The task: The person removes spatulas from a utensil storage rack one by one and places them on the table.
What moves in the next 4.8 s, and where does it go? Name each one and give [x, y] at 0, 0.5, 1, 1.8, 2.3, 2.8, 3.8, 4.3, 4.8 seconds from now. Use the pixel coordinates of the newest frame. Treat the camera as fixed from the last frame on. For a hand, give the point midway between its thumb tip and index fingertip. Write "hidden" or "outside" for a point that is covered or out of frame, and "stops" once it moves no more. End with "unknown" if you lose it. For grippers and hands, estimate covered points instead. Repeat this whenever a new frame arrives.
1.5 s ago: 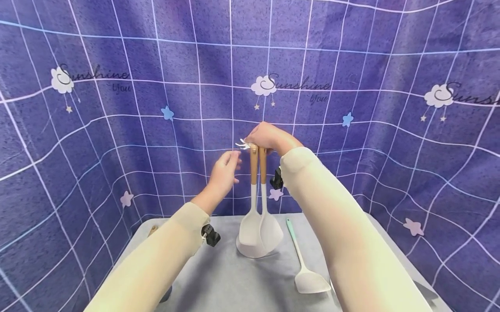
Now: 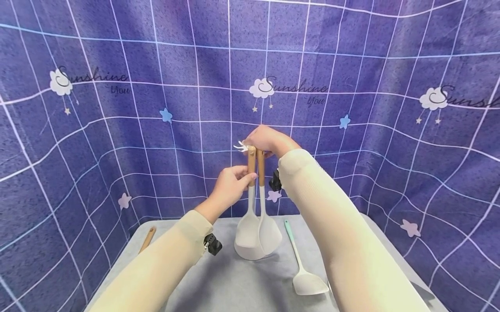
white spatula with wooden handle: [251, 209] [249, 209] [246, 212] [227, 226] [216, 229] [203, 231] [192, 251] [188, 261] [189, 263]
left hand: [251, 174] [250, 173] [248, 178] [226, 193] [213, 192] [202, 188] [190, 212] [187, 224] [190, 228]

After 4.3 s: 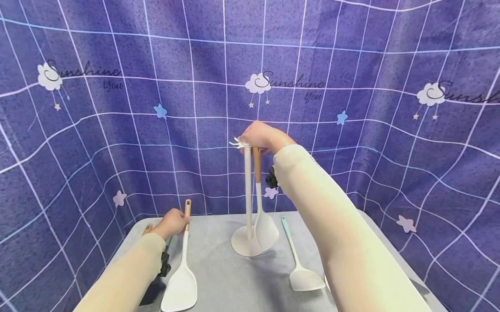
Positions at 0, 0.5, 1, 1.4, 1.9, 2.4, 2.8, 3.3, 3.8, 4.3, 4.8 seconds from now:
white spatula with wooden handle: [184, 259] [186, 260] [182, 264] [183, 265] [184, 263] [183, 269] stops
left hand: [183, 222] [186, 226] [185, 234] [184, 236] [185, 238] [186, 225] [201, 193] [221, 160] [240, 148] stops

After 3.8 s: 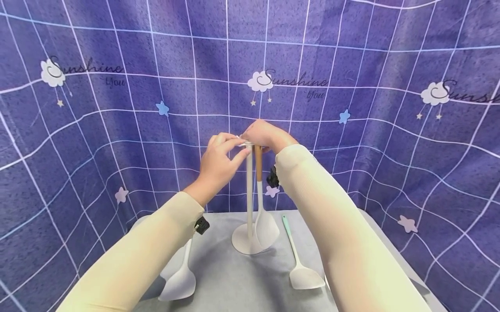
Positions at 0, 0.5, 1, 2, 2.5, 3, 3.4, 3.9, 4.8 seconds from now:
white spatula with wooden handle: [260, 204] [260, 204] [260, 204] [260, 204] [260, 204] [260, 204] [260, 204] [256, 206] [250, 207]
left hand: [242, 146] [248, 147] [245, 148] [241, 145] [239, 143] [236, 141] [248, 164] [254, 174] [253, 178]
right hand: [237, 141] [237, 140] [239, 140] [248, 144] [251, 144] [243, 140] stops

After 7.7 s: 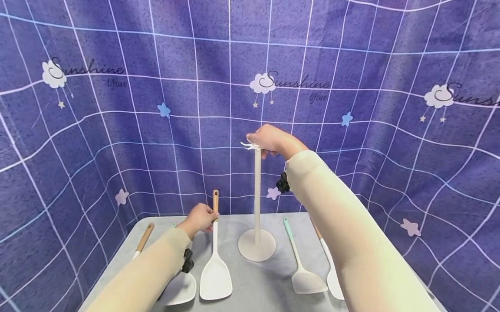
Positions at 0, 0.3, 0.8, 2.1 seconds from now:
left hand: [212, 217] [212, 222] [211, 230] unknown

